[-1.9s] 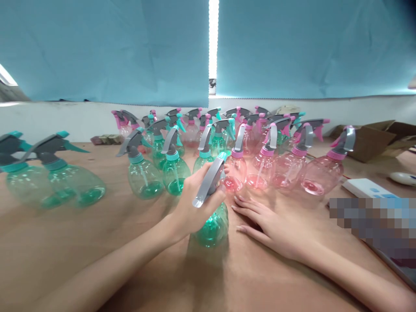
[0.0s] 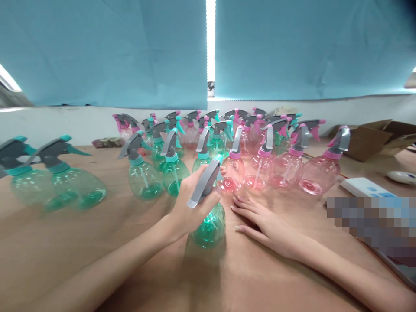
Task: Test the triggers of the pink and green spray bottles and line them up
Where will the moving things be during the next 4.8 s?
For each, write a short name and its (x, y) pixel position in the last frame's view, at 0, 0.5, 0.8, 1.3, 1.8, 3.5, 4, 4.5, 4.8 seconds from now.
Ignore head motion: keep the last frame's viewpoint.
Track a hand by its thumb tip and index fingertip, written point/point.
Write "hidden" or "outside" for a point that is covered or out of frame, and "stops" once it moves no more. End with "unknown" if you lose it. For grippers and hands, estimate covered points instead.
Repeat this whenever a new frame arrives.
green spray bottle: (207, 211) (207, 211) (207, 212) (207, 211) (208, 212) (178, 222) (106, 222) (97, 196) (106, 187)
left hand: (217, 190)/(217, 186) (216, 190)/(217, 186) (217, 189)/(217, 186) (217, 191)/(218, 184) (217, 189)/(220, 185) (184, 196)/(190, 179) unknown
right hand: (237, 230)/(229, 208) (238, 230)/(229, 208) (238, 230)/(229, 208) (238, 230)/(230, 208) (237, 230)/(231, 208) (173, 262)/(178, 207) (87, 263)/(116, 207) (133, 200)/(146, 184) (128, 193)/(149, 167)

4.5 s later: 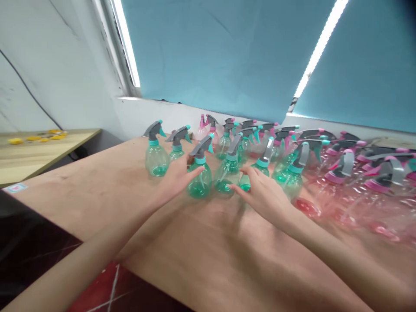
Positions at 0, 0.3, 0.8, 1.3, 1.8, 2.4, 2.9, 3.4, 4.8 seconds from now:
green spray bottle: (200, 171) (203, 166) (202, 163) (203, 159) stops
green spray bottle: (228, 168) (228, 168) (228, 167) (228, 176) (273, 229) (335, 240) (312, 218) stops
left hand: (203, 166)/(199, 159) (206, 161)/(204, 152) (205, 159)/(201, 151) (194, 181)/(190, 171) (302, 213)/(285, 185) (358, 221)/(372, 210) (326, 200)/(336, 188) (328, 201)/(335, 191) (331, 199)/(338, 187)
right hand: (232, 183)/(238, 174) (226, 176)/(238, 159) (220, 176)/(233, 164) (220, 186)/(233, 173) (261, 251)/(272, 219) (332, 274)/(328, 228) (324, 276)/(302, 228) (327, 278)/(305, 228) (328, 264)/(306, 230)

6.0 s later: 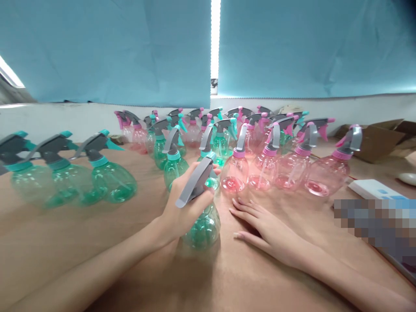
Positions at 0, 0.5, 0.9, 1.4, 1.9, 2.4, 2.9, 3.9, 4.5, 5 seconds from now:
green spray bottle: (201, 212) (200, 215) (199, 216) (201, 213) (201, 213) (205, 212) (208, 211) (207, 210) (207, 207) (206, 205)
left hand: (213, 190)/(219, 174) (210, 195)/(215, 186) (210, 195)/(215, 188) (214, 192)/(221, 174) (215, 189)/(219, 173) (220, 186)/(225, 172) (226, 184)/(228, 174) (216, 194)/(222, 183) (218, 192)/(225, 172) (219, 188)/(224, 170)

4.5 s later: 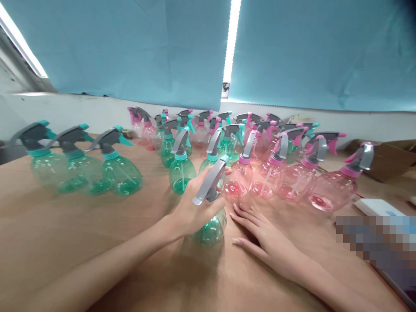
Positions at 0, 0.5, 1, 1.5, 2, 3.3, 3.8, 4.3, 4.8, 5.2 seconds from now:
left hand: (221, 196)/(230, 177) (223, 192)/(229, 175) (222, 191)/(228, 175) (222, 191)/(228, 173) (221, 192)/(228, 175) (221, 189)/(226, 171) (221, 190)/(226, 171) (221, 189)/(226, 171) (221, 190)/(226, 172) (219, 195)/(224, 186)

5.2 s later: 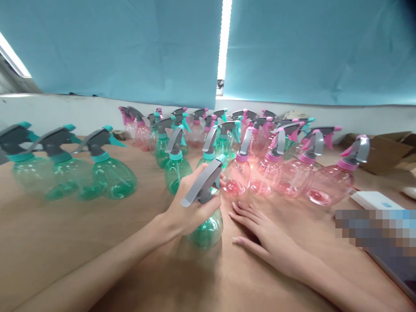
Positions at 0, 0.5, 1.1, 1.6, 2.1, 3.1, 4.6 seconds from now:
green spray bottle: (204, 211) (206, 211) (206, 210) (206, 211) (180, 225) (141, 179) (145, 170)
left hand: (216, 195)/(222, 186) (220, 195)/(227, 179) (220, 192)/(225, 174) (217, 191)/(222, 172) (190, 204)/(195, 170) (82, 211)/(81, 193) (140, 214)/(143, 202)

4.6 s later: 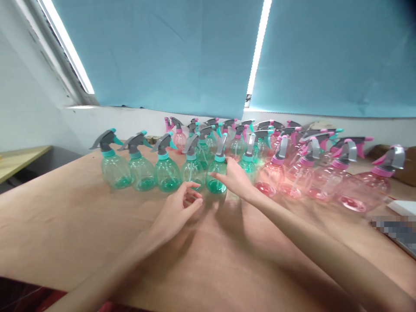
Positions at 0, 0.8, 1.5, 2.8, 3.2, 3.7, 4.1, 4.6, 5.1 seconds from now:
green spray bottle: (218, 170) (251, 217) (267, 207) (268, 204) (268, 205) (267, 205) (268, 205) (270, 205) (267, 203)
left hand: (202, 197)/(199, 190) (269, 191)/(259, 176) (274, 188)/(276, 184) (277, 187)/(277, 182) (277, 188)/(277, 183) (274, 188)/(274, 184) (275, 189)/(274, 186) (279, 190)/(279, 188) (273, 187)/(277, 180)
right hand: (211, 172)/(220, 161) (241, 231)/(246, 203) (286, 230)/(282, 223) (282, 232)/(270, 206) (283, 232)/(270, 206) unknown

